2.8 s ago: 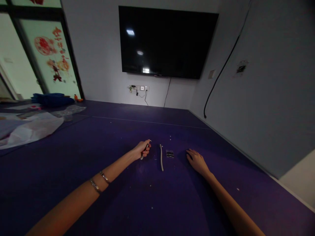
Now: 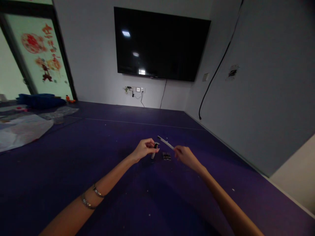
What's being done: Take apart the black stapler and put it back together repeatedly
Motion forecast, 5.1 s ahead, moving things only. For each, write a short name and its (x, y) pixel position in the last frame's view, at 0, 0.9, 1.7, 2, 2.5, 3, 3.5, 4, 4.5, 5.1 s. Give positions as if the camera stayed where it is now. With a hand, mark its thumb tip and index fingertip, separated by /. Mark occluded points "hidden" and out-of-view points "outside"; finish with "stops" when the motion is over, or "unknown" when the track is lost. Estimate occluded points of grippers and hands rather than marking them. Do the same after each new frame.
white toothbrush: (171, 146) (174, 144) (172, 147) (172, 146) (173, 146) (175, 144) (173, 146) (176, 145) (177, 145) (178, 146)
right hand: (174, 149)/(172, 153) (182, 148)/(175, 145) (181, 150)/(173, 146) (181, 149)/(173, 145) (181, 149)/(174, 145) (182, 148)/(175, 144) (181, 149)/(174, 145) (182, 149)/(176, 145) (183, 149)/(177, 145) (185, 150)/(179, 146)

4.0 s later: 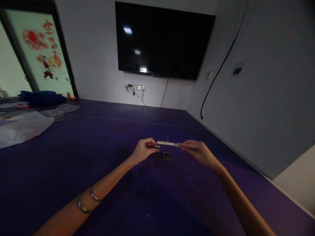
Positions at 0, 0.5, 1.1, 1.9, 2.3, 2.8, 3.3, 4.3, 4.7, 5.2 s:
white toothbrush: (177, 145) (178, 145) (180, 145) (180, 146) (179, 148) (178, 147) (177, 147) (176, 149) (182, 137) (179, 145)
right hand: (183, 149)/(177, 145) (185, 149)/(179, 145) (186, 150)/(180, 146) (187, 151)/(180, 147) (186, 151)/(180, 147) (185, 151)/(179, 148) (186, 151)/(178, 147) (184, 151)/(177, 148) (188, 143)/(182, 136) (178, 147)/(177, 144)

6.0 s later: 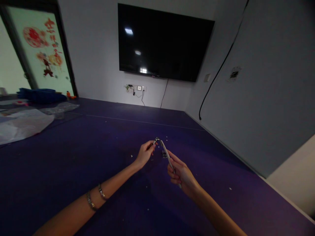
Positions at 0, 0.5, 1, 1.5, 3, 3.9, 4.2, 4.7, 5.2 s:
white toothbrush: (170, 162) (170, 160) (170, 159) (169, 161) (169, 158) (165, 164) (167, 161) (169, 160) (179, 147)
left hand: (156, 145)/(158, 145) (158, 146)/(160, 147) (160, 148)/(161, 146) (161, 149)/(162, 147) (160, 148)/(161, 145) (161, 149)/(161, 146) (161, 149)/(161, 147) (160, 147)/(161, 144) (158, 147)/(162, 149)
right hand: (170, 158)/(167, 150) (170, 158)/(167, 151) (170, 158)/(168, 150) (169, 159)/(168, 150) (167, 157)/(168, 148) (166, 160)/(166, 151) (166, 158)/(166, 150) (169, 157)/(169, 148) (179, 143)/(179, 157)

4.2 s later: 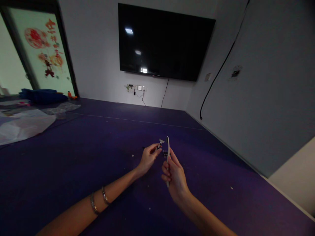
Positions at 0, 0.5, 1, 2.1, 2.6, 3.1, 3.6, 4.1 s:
black and silver razor handle: (157, 147) (157, 146) (157, 149) (161, 154) (161, 155) (163, 155) (165, 157) (165, 156)
white toothbrush: (168, 161) (171, 159) (180, 147) (176, 153) (176, 155) (178, 153) (177, 154) (177, 157)
left hand: (162, 149)/(162, 147) (161, 147)/(162, 144) (159, 147)/(163, 148) (162, 149)/(161, 158) (162, 150)/(162, 159) (164, 150)/(164, 161) (167, 155)/(165, 164) (166, 154)/(164, 163)
right hand: (167, 158)/(167, 150) (171, 157)/(170, 147) (180, 142)/(180, 157) (177, 148)/(177, 162) (177, 149)/(175, 162) stops

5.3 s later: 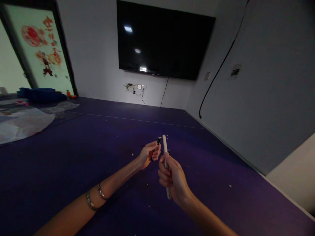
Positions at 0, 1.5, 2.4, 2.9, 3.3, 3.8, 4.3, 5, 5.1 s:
white toothbrush: (166, 165) (162, 169) (162, 166) (162, 162) (163, 162) (161, 165) (158, 169) (174, 147) (171, 153)
left hand: (159, 144)/(159, 149) (159, 146)/(158, 152) (159, 147)/(158, 153) (158, 146)/(157, 153) (157, 145)/(157, 152) (156, 144)/(156, 151) (154, 142)/(154, 149) (154, 149)/(156, 154) (154, 150)/(156, 155)
right hand: (166, 154)/(162, 163) (164, 157)/(159, 165) (162, 155)/(158, 164) (163, 153)/(159, 162) (163, 153)/(160, 162) (162, 153)/(158, 162) (159, 156)/(157, 163) (177, 151)/(170, 145) (175, 155)/(167, 149)

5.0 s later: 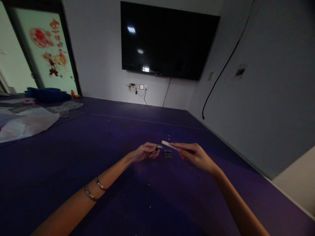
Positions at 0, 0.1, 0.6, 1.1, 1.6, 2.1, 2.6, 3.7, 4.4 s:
black and silver razor handle: (155, 151) (154, 152) (156, 153) (156, 152) (151, 147) (159, 156) (160, 157) stops
white toothbrush: (177, 148) (173, 154) (175, 152) (177, 151) (174, 147) (174, 152) stops
left hand: (156, 149)/(158, 155) (156, 150)/(158, 156) (158, 151)/(160, 157) (158, 151)/(160, 157) (153, 143)/(154, 147) (159, 152)/(161, 156) (160, 154)/(162, 158) stops
right hand: (179, 152)/(172, 145) (177, 155)/(169, 149) (178, 155)/(171, 149) (179, 156)/(170, 152) (175, 149)/(168, 143) (173, 152)/(167, 148) stops

